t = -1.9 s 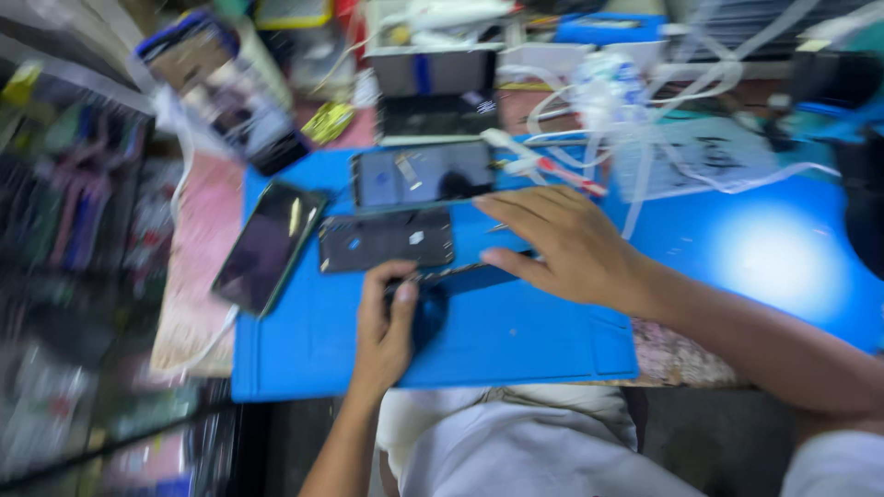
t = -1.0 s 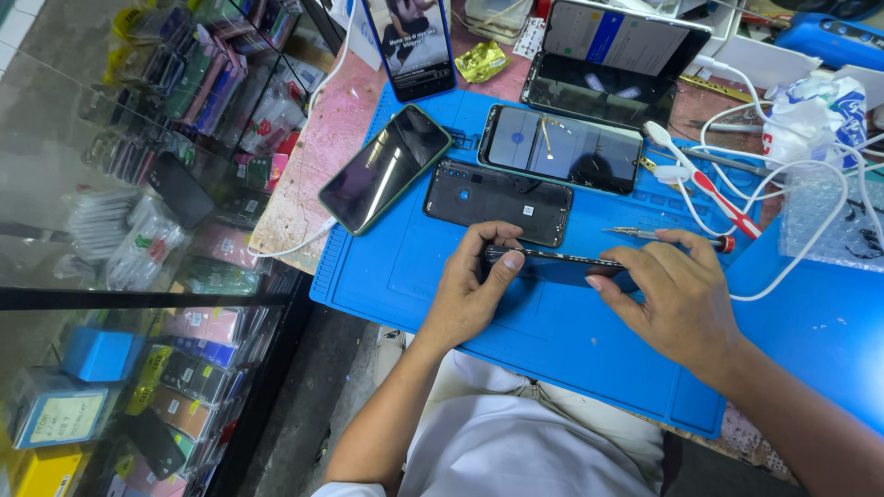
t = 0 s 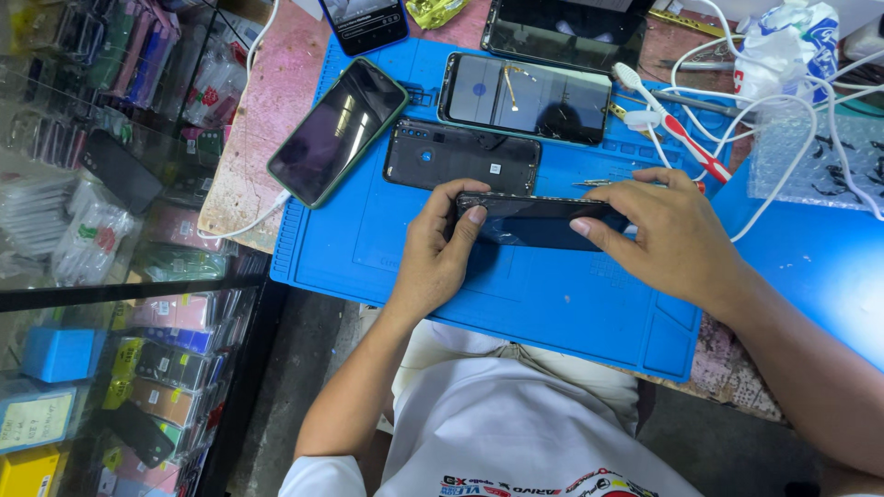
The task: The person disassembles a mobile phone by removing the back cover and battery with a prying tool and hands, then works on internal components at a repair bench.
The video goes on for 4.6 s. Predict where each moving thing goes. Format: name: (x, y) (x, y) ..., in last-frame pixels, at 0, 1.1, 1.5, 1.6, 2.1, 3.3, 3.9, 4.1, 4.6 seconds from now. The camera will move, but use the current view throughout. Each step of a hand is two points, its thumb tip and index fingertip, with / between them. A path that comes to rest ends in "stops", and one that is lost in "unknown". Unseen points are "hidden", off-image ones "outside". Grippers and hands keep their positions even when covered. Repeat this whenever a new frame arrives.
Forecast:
white charging cable: (785, 174) (785, 174) (785, 174) (785, 174) (785, 174) (790, 192) (793, 199) (789, 199) (783, 172)
left hand: (482, 210)/(484, 189) (500, 217)/(485, 194) (501, 216)/(486, 183) (502, 216)/(489, 175) (502, 214)/(487, 171) (488, 198)/(475, 174) (500, 199)/(487, 175) stops
right hand: (578, 236)/(587, 205) (581, 245)/(598, 213) (580, 246)/(598, 217) (582, 247)/(600, 213) (585, 249)/(607, 193) (642, 247)/(635, 228) (643, 247)/(644, 220) (638, 252)/(644, 202) (619, 260)/(649, 190)

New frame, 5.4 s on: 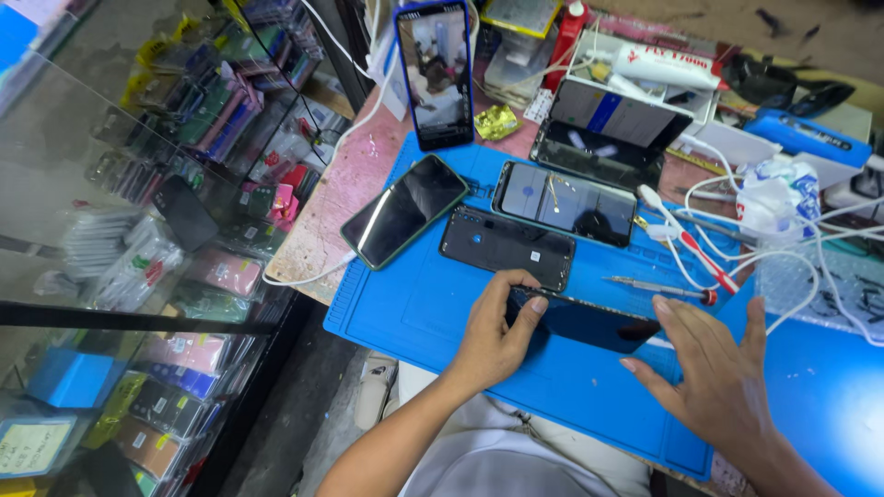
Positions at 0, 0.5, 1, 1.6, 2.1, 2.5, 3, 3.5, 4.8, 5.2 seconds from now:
black phone with shattered screen corner: (583, 319) (581, 303) (585, 297) (537, 357) (571, 334) (595, 332) (590, 325) (585, 320) stops
left hand: (541, 302)/(533, 283) (538, 295)/(527, 279) (540, 291)/(530, 277) (501, 344)/(490, 331) (534, 318)/(523, 303) (551, 311)/(539, 296) (550, 305)/(536, 290) (548, 299)/(536, 284) (552, 294)/(539, 278) (553, 294)/(541, 279)
right hand: (630, 362)/(663, 303) (661, 360)/(699, 322) (680, 362)/(704, 332) (612, 391)/(623, 332) (645, 383)/(670, 326) (651, 384)/(674, 330) (646, 378)/(671, 323) (636, 371)/(665, 318) (636, 370)/(667, 312) (634, 369)/(668, 311)

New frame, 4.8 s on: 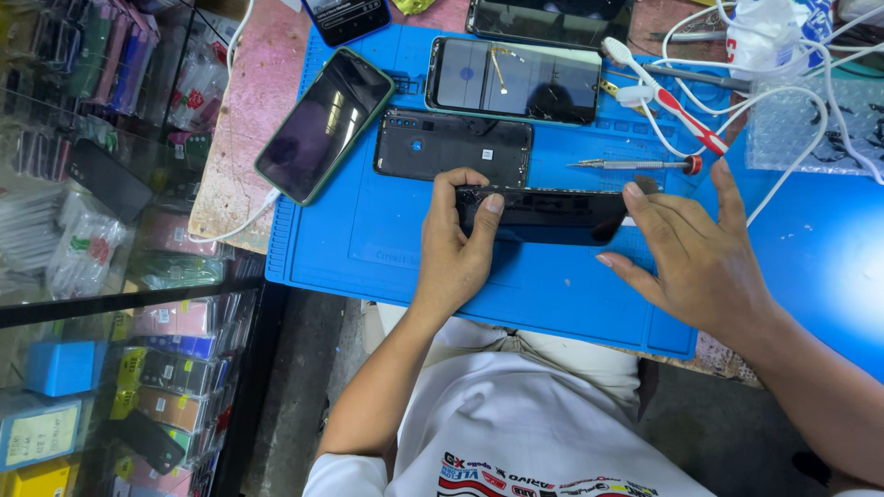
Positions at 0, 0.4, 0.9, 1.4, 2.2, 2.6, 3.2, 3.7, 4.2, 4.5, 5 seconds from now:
right hand: (607, 260)/(634, 191) (605, 260)/(634, 188) (605, 263)/(634, 192) (618, 260)/(648, 189) (673, 244)/(645, 201) (679, 236)/(638, 203) (675, 227)/(646, 193) (651, 243)/(639, 205) (650, 242)/(635, 206) (654, 246)/(640, 205) (657, 249)/(637, 205)

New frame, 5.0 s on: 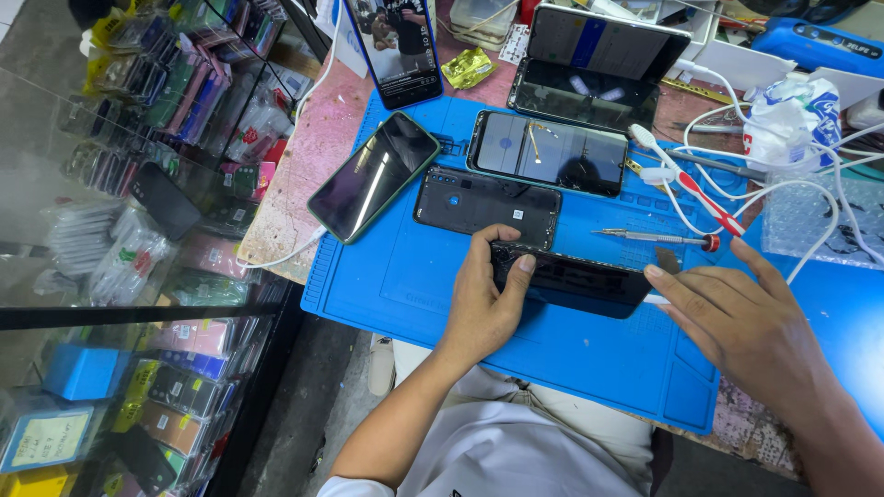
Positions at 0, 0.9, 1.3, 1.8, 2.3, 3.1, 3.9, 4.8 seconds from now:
black phone with shattered screen corner: (570, 280) (569, 281) (564, 281) (564, 283) (556, 284) (546, 297) (544, 282) (540, 304)
left hand: (531, 258)/(513, 233) (530, 256)/(514, 231) (531, 257)/(514, 228) (528, 258)/(513, 230) (528, 255)/(514, 229) (511, 259)/(508, 237) (520, 269)/(523, 237) (534, 149)/(530, 142)
right hand: (667, 313)/(651, 270) (668, 310)/(655, 270) (664, 308)/(653, 272) (664, 311)/(652, 275) (680, 307)/(650, 268) (649, 311)/(634, 264) (590, 417)/(585, 320) (560, 215)/(580, 133)

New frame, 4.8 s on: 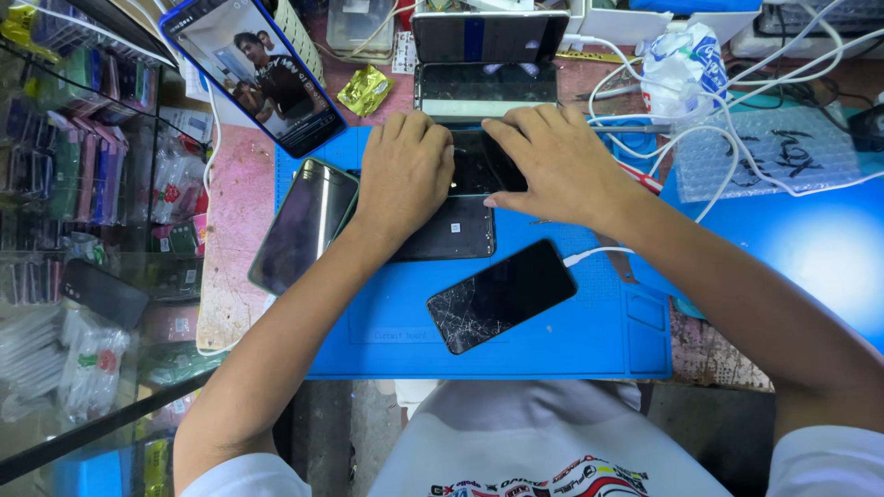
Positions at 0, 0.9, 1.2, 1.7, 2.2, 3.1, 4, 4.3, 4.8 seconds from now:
black phone with hairline screen cracks: (477, 162) (577, 160) (542, 211) (535, 165) (578, 222) (499, 208) (499, 229) (489, 231) (504, 250)
white charging cable: (200, 349) (200, 349) (200, 349) (200, 349) (282, 287) (180, 354) (237, 322) (238, 318) (262, 311)
light blue phone back cover: hidden (470, 176) (449, 172) stops
left hand: (450, 150)/(444, 144) (436, 159)/(424, 158) (493, 198)/(491, 165) (484, 225)/(477, 201) (282, 307)/(255, 294) (296, 336)/(286, 327) (417, 338)/(414, 316) (419, 338)/(417, 317) (428, 338)/(401, 301)
right hand: (494, 206)/(490, 123) (599, 223)/(604, 125) (578, 258)/(560, 168) (526, 210)/(506, 189) (601, 229)/(571, 223) (496, 225)/(481, 210) (473, 271)/(469, 237) (471, 271)/(466, 239) (475, 291)/(475, 264)

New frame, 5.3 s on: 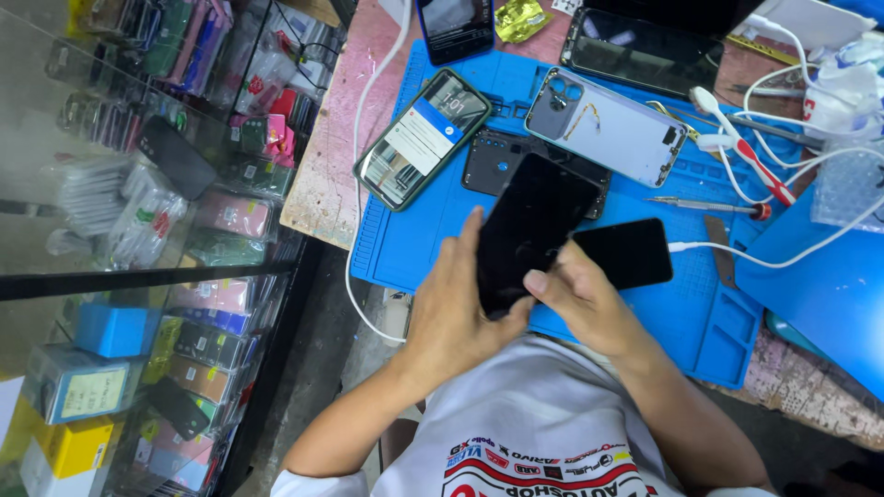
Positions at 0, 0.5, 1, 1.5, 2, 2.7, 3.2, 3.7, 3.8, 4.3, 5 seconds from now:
black phone with hairline screen cracks: (530, 232) (417, 170) (419, 167) (425, 171) (417, 174) (418, 172) (544, 198) (569, 187) (570, 188) (572, 198) (581, 202)
white charging cable: (354, 242) (354, 242) (354, 242) (354, 242) (354, 242) (354, 242) (354, 242) (330, 207) (327, 210) (332, 206) (350, 184)
left hand: (525, 306)/(466, 204) (445, 227)/(372, 167) (445, 220)/(377, 166) (455, 224)/(376, 173) (449, 238)/(363, 185) (441, 228)/(363, 172) (511, 291)/(437, 214) (475, 263)/(470, 245) (481, 266)/(473, 246) (478, 263)/(472, 248) (487, 259)/(481, 246)
right hand: (535, 280)/(528, 236) (684, 283)/(717, 245) (716, 274)/(741, 262) (720, 287)/(736, 276) (724, 289)/(738, 279) (686, 288)/(699, 274) (527, 238)/(517, 211) (555, 223)/(549, 202) (553, 227)/(550, 201) (547, 237)/(551, 203) (556, 239)/(555, 205)

